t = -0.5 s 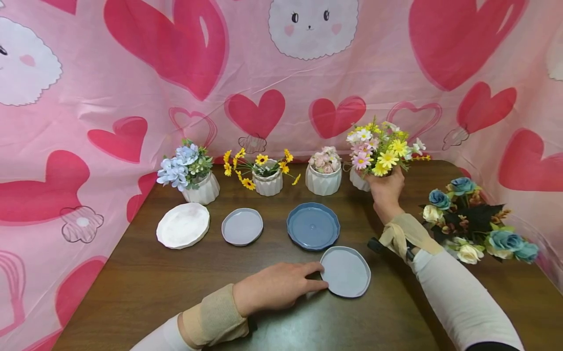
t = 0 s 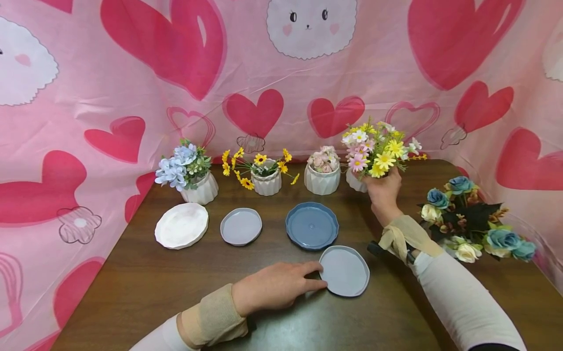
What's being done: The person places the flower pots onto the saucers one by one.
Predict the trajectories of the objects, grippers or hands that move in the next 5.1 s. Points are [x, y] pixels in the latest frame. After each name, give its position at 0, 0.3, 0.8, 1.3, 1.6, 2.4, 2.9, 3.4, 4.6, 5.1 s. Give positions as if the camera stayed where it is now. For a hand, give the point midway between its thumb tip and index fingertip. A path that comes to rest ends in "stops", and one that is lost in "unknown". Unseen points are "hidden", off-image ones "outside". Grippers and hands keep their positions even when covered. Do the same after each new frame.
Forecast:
white pot with yellow, pink and white daisies: [373, 160] [373, 161] [373, 165] [374, 168] [374, 169] [372, 173] [373, 175] [373, 176] [367, 184] [366, 186]
right hand: [372, 163] [374, 160] [372, 169] [372, 173] [374, 175] [371, 179] [372, 182] [374, 184] [367, 188] [366, 192]

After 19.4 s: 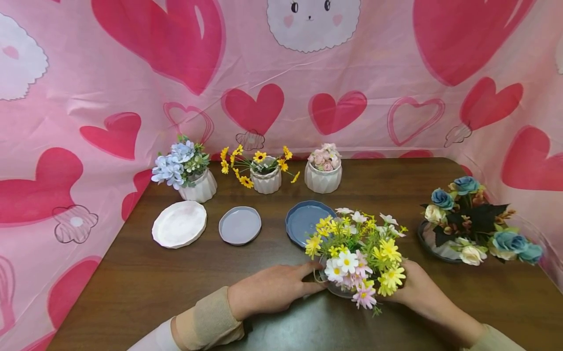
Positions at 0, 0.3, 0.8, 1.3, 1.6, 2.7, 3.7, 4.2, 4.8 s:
white pot with yellow, pink and white daisies: [355, 259] [355, 259] [355, 259] [355, 259] [358, 255] [378, 217] [391, 189] stops
light gray saucer: [344, 287] [344, 287] [344, 286] [345, 287] [347, 284] [370, 247] [381, 217] stops
left hand: [318, 292] [318, 292] [318, 292] [319, 293] [323, 291] [351, 254] [359, 225] [363, 219] [320, 220]
right hand: [377, 278] [383, 284] [379, 299] [376, 308] [379, 304] [394, 264] [395, 234] [397, 232] [355, 220]

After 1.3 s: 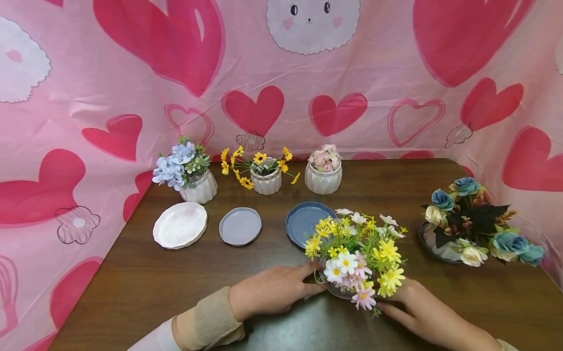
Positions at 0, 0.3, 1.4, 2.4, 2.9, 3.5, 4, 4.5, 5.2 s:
white pot with yellow, pink and white daisies: [355, 260] [358, 256] [378, 218] [391, 190] stops
light gray saucer: [345, 288] [347, 285] [370, 248] [381, 218] stops
left hand: [319, 294] [323, 292] [351, 255] [359, 226] [363, 220] [320, 221] [297, 230] [289, 237] [284, 246]
right hand: [376, 309] [379, 306] [394, 265] [396, 235] [397, 233] [355, 221] [337, 195] [334, 178] [329, 168]

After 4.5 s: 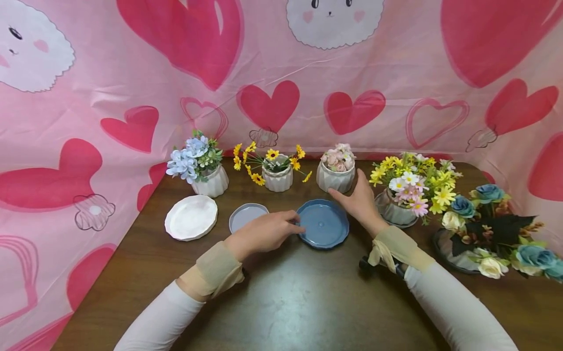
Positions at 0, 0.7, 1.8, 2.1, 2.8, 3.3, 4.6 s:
dark blue saucer: [323, 224] [320, 229] [325, 254] [326, 257] [324, 255] [324, 258] [323, 263]
left hand: [298, 236] [293, 244] [293, 269] stops
right hand: [347, 178] [342, 168] [339, 166] stops

